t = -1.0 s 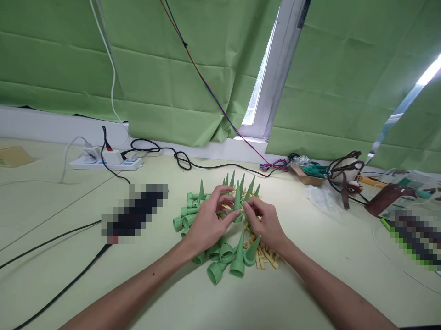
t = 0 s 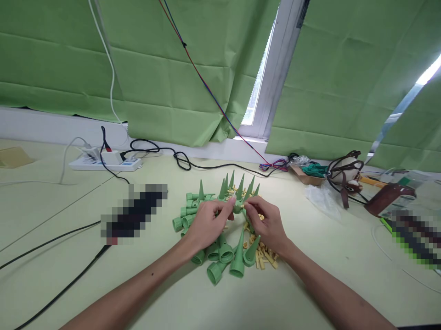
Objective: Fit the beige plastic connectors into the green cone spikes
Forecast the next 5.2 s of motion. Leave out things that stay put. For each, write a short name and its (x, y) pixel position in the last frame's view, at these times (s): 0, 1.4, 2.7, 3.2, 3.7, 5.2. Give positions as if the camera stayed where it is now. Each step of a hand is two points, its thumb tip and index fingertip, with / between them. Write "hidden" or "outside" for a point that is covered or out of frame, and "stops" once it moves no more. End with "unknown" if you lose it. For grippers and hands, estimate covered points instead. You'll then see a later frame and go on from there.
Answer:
left hand: (234, 201)/(233, 224) (234, 213)/(237, 208) (239, 202)/(227, 222) (243, 215)/(239, 212) (240, 213)/(239, 205) (236, 210)/(236, 198)

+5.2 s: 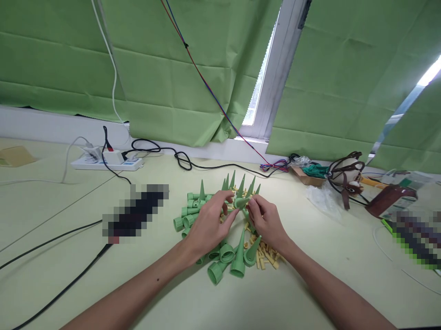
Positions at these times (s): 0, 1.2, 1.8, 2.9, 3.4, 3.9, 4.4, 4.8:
left hand: (237, 210)/(237, 198) (242, 214)/(240, 195) (239, 212)/(240, 196) (235, 196)/(238, 223) (235, 194)/(239, 221) (236, 196)/(241, 220) (242, 205)/(237, 222) (244, 216)/(244, 209)

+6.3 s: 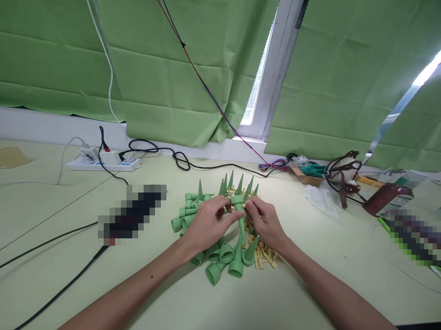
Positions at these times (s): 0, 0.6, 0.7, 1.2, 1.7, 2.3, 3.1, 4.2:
green cone spike: (239, 206) (240, 205) (240, 204) (237, 210) (237, 203) (237, 202) (234, 211) (232, 213)
beige plastic connector: hidden hidden (242, 204) (242, 206) (241, 207) (241, 209) (236, 218) (235, 218)
left hand: (243, 210)/(229, 218) (238, 212)/(232, 213) (238, 210)/(231, 217) (235, 200)/(224, 220) (239, 207)/(238, 209) (237, 207)/(238, 202) (234, 203)/(230, 221) (235, 204)/(226, 221)
right hand: (248, 203)/(251, 216) (248, 202)/(252, 217) (249, 201)/(253, 216) (245, 205)/(245, 215) (245, 204)/(253, 217) (243, 204)/(253, 219) (232, 218)/(244, 227) (228, 222)/(245, 228)

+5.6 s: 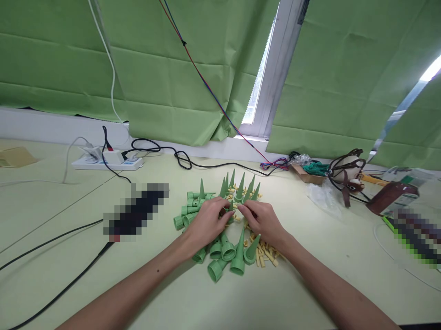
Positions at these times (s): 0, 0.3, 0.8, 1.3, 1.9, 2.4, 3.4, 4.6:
small beige plastic connector: hidden hidden hidden hidden (237, 217) (236, 214) (238, 208) (245, 200)
left hand: (233, 210)/(230, 215) (233, 210)/(232, 215) (226, 200)/(226, 202) (224, 217)/(223, 222) (221, 218)/(222, 225) (225, 215)/(226, 220) (237, 207)/(239, 210) (232, 210)/(232, 207)
right hand: (239, 206)/(250, 219) (239, 208)/(249, 220) (239, 207)/(247, 220) (235, 219)/(240, 220) (238, 219)/(242, 223) (238, 215)/(241, 221) (240, 213)/(238, 208) (246, 202)/(242, 202)

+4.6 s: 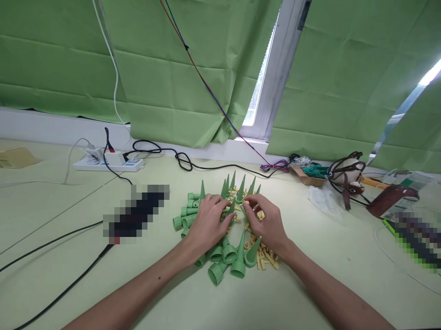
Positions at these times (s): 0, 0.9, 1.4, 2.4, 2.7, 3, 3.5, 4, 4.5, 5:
green cone spike: (231, 210) (230, 209) (224, 198) (225, 200) (226, 201) (226, 201) (228, 202) (230, 204) stops
beige plastic connector: (235, 217) (236, 213) (235, 212) (234, 208) (234, 208) (234, 209) (236, 208) hidden hidden hidden
small beige plastic connector: (246, 203) (245, 202) (245, 203) (242, 206) (239, 209) stops
left hand: (233, 212)/(233, 209) (233, 214)/(231, 218) (232, 198)/(230, 203) (233, 199)/(232, 204) (234, 201)/(233, 205) (234, 201)/(233, 206) (235, 203)/(234, 209) (236, 206)/(236, 211) stops
right hand: (247, 204)/(243, 204) (246, 204)/(242, 202) (246, 204)/(241, 202) (244, 207)/(240, 206) (240, 210)/(236, 208) (240, 211)/(236, 207) (241, 210)/(238, 212) (243, 206)/(245, 220) (240, 212)/(237, 211) (241, 210)/(243, 222)

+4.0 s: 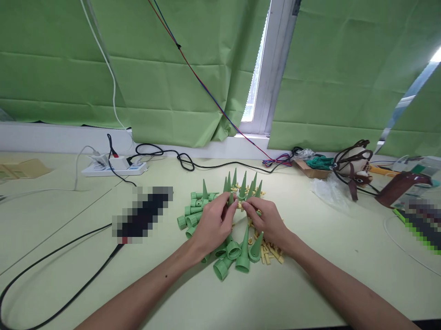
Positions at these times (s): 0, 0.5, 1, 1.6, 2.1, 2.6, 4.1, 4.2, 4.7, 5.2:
left hand: (237, 203)/(237, 207) (236, 202)/(237, 206) (238, 204)/(239, 207) (237, 202)/(237, 204) (238, 204)/(238, 207) (235, 200)/(235, 204) (239, 206)/(240, 211) (238, 205)/(240, 212) (239, 203)/(239, 207) (240, 212)/(244, 209)
right hand: (244, 202)/(247, 216) (241, 209)/(239, 207) (242, 206)/(245, 218) (240, 208)/(238, 203) (242, 207)/(241, 214) (239, 209)/(238, 205) (243, 208)/(247, 220) (243, 208)/(247, 221) (242, 209)/(239, 208) (244, 208)/(241, 209)

